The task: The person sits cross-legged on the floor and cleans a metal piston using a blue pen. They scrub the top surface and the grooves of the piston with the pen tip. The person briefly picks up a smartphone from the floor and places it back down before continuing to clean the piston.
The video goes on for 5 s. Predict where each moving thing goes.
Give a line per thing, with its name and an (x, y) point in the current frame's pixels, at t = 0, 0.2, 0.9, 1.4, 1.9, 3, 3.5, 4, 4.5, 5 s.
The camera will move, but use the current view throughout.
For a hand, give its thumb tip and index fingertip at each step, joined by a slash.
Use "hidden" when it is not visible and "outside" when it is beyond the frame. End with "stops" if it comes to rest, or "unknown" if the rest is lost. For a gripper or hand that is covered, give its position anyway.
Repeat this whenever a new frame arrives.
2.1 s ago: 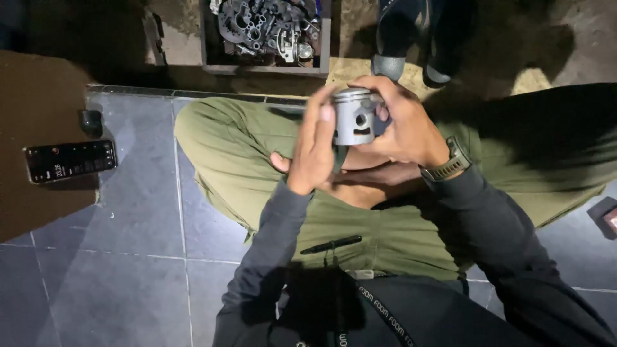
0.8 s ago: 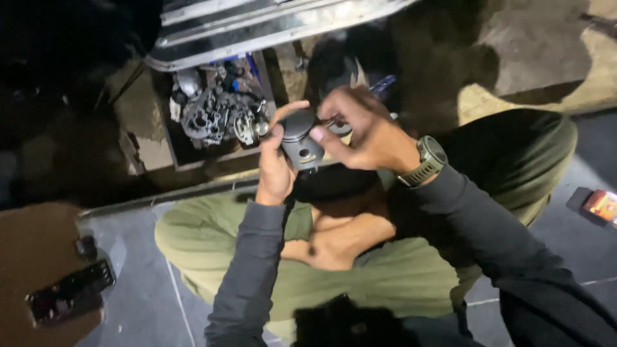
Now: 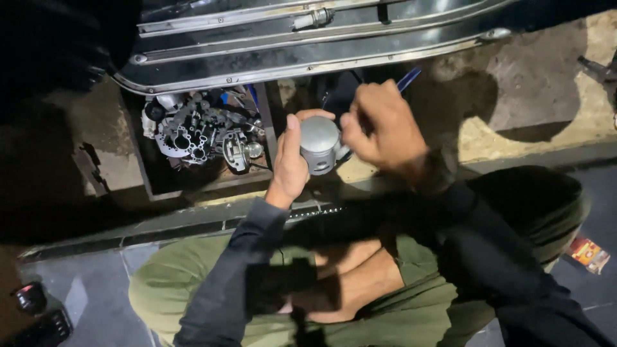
blue pen-like tool with a metal tip: (404, 83) (399, 83) (399, 83) (379, 89) (397, 86) (385, 92) (389, 91) (405, 81) (389, 89) (406, 82)
left hand: (289, 120)/(333, 117) (299, 122)/(333, 118) (282, 121)/(326, 119) (294, 137)/(331, 121) (342, 148)/(323, 110) (335, 145)/(324, 110) (334, 146)/(327, 114) (336, 151)/(331, 116) (336, 153)/(332, 117) (338, 157)/(332, 121)
right hand: (341, 120)/(355, 124) (338, 121)/(354, 125) (348, 111)/(360, 118) (333, 132)/(347, 135) (349, 111)/(361, 109) (334, 127)/(346, 123) (335, 124)/(348, 125) (349, 109)/(363, 112) (335, 128)/(351, 130) (345, 114)/(366, 115)

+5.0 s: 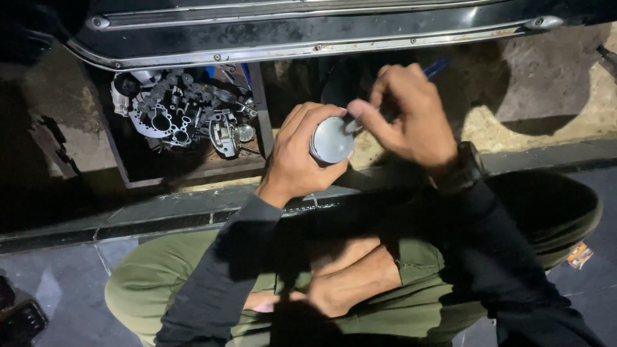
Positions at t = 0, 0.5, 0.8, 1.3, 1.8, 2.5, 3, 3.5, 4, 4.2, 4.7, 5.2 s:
blue pen-like tool with a metal tip: (429, 72) (433, 71) (442, 67) (433, 72) (452, 64) (441, 69) (411, 85) (429, 75) (449, 68) (413, 82) (449, 68) (461, 68)
right hand: (355, 106)/(378, 107) (347, 116)/(375, 115) (354, 105)/(383, 110) (343, 122)/(373, 120) (353, 103)/(385, 103) (348, 117)/(380, 118) (326, 143)/(355, 136) (341, 125)/(371, 121) (351, 104)/(383, 106) (331, 139)/(360, 129) (352, 106)/(383, 110) (353, 103)/(388, 107)

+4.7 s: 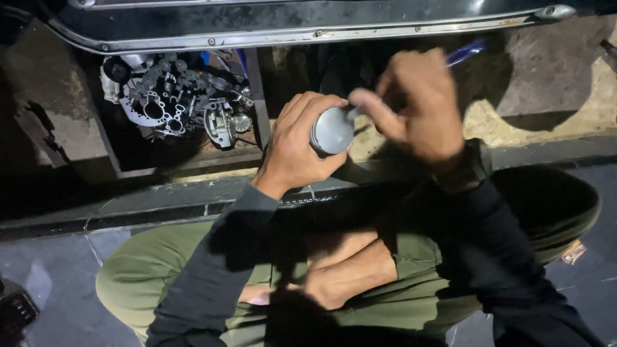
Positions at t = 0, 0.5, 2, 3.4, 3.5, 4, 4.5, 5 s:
blue pen-like tool with a metal tip: (455, 58) (468, 58) (407, 77) (446, 61) (461, 56) (450, 62) (422, 77) (413, 78)
right hand: (353, 96)/(385, 101) (354, 93)/(390, 97) (320, 149)/(347, 137) (347, 104)/(379, 105) (352, 97)/(389, 100) (344, 106)/(379, 107) (329, 135)/(358, 128) (327, 141)/(354, 129)

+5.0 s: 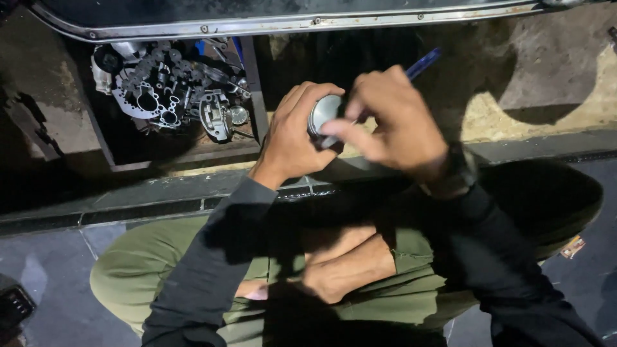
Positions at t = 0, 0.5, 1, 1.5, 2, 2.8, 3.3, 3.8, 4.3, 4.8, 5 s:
blue pen-like tool with a metal tip: (415, 69) (437, 54) (462, 42) (471, 36) (434, 55) (450, 49) (414, 68) (405, 69) (415, 62) (454, 43) (426, 58)
left hand: (333, 139)/(340, 96) (344, 138)/(341, 97) (347, 136)/(341, 96) (347, 135)/(343, 97) (340, 139)/(344, 99) (344, 138)/(343, 97) (335, 145)/(340, 98) (338, 135)/(339, 98) (334, 147)/(342, 98) (346, 140)/(345, 98) (339, 143)/(343, 99)
right hand: (326, 134)/(353, 122) (343, 108)/(373, 106) (367, 77)/(395, 83) (376, 71)/(402, 78) (336, 110)/(365, 109) (343, 102)/(378, 101) (320, 130)/(347, 130) (313, 143)/(343, 138) (326, 131)/(353, 127) (357, 89)/(388, 90) (325, 115)/(359, 118)

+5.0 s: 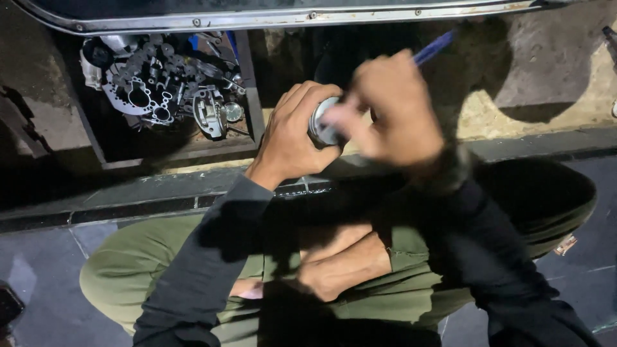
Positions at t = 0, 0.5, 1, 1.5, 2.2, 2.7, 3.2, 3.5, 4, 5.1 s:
silver metal piston: (328, 121) (323, 119) (323, 121) (331, 126) (333, 132) (331, 137) (336, 136) (331, 139) (331, 141) (337, 130)
blue pen-like tool with a metal tip: (424, 55) (401, 67) (399, 67) (420, 51) (418, 54) (404, 59) (418, 54) (406, 62) (402, 64) (437, 47)
left hand: (335, 141)/(339, 96) (331, 136)/(338, 98) (338, 138)/(340, 98) (342, 141)/(339, 99) (339, 145)/(341, 101) (338, 139)/(330, 120) (344, 151)/(341, 110) (351, 141)/(333, 122) (353, 139)/(332, 124) (344, 144)/(339, 111)
right hand: (322, 113)/(356, 116) (308, 138)/(338, 133) (314, 136)/(339, 130) (329, 114)/(355, 110) (326, 111)/(354, 111) (313, 124)/(345, 123) (328, 112)/(357, 108) (319, 121)/(345, 117) (318, 123)/(344, 119) (346, 82)/(375, 92)

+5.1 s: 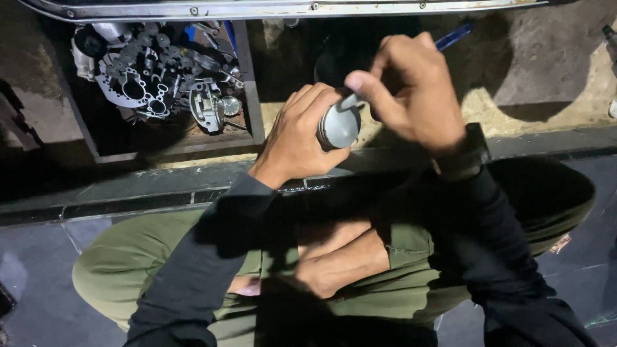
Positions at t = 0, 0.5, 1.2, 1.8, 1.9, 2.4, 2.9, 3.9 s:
silver metal piston: (339, 126) (336, 127) (337, 123) (341, 127) (343, 126) (350, 149) (324, 207) (313, 207)
blue pen-like tool with a metal tip: (444, 42) (423, 52) (448, 44) (424, 52) (442, 47) (458, 86) (456, 164) (414, 182)
left hand: (346, 140)/(341, 106) (346, 136)/(343, 99) (351, 139)/(344, 97) (353, 138)/(345, 100) (363, 142)/(347, 103) (366, 162)/(352, 119) (346, 210)/(325, 184) (329, 210)/(310, 191)
right hand: (350, 77)/(380, 87) (333, 97)/(361, 99) (351, 73)/(381, 81) (337, 94)/(362, 97) (348, 78)/(374, 87) (347, 119)/(376, 127) (369, 176)/(379, 169) (319, 218)/(341, 212)

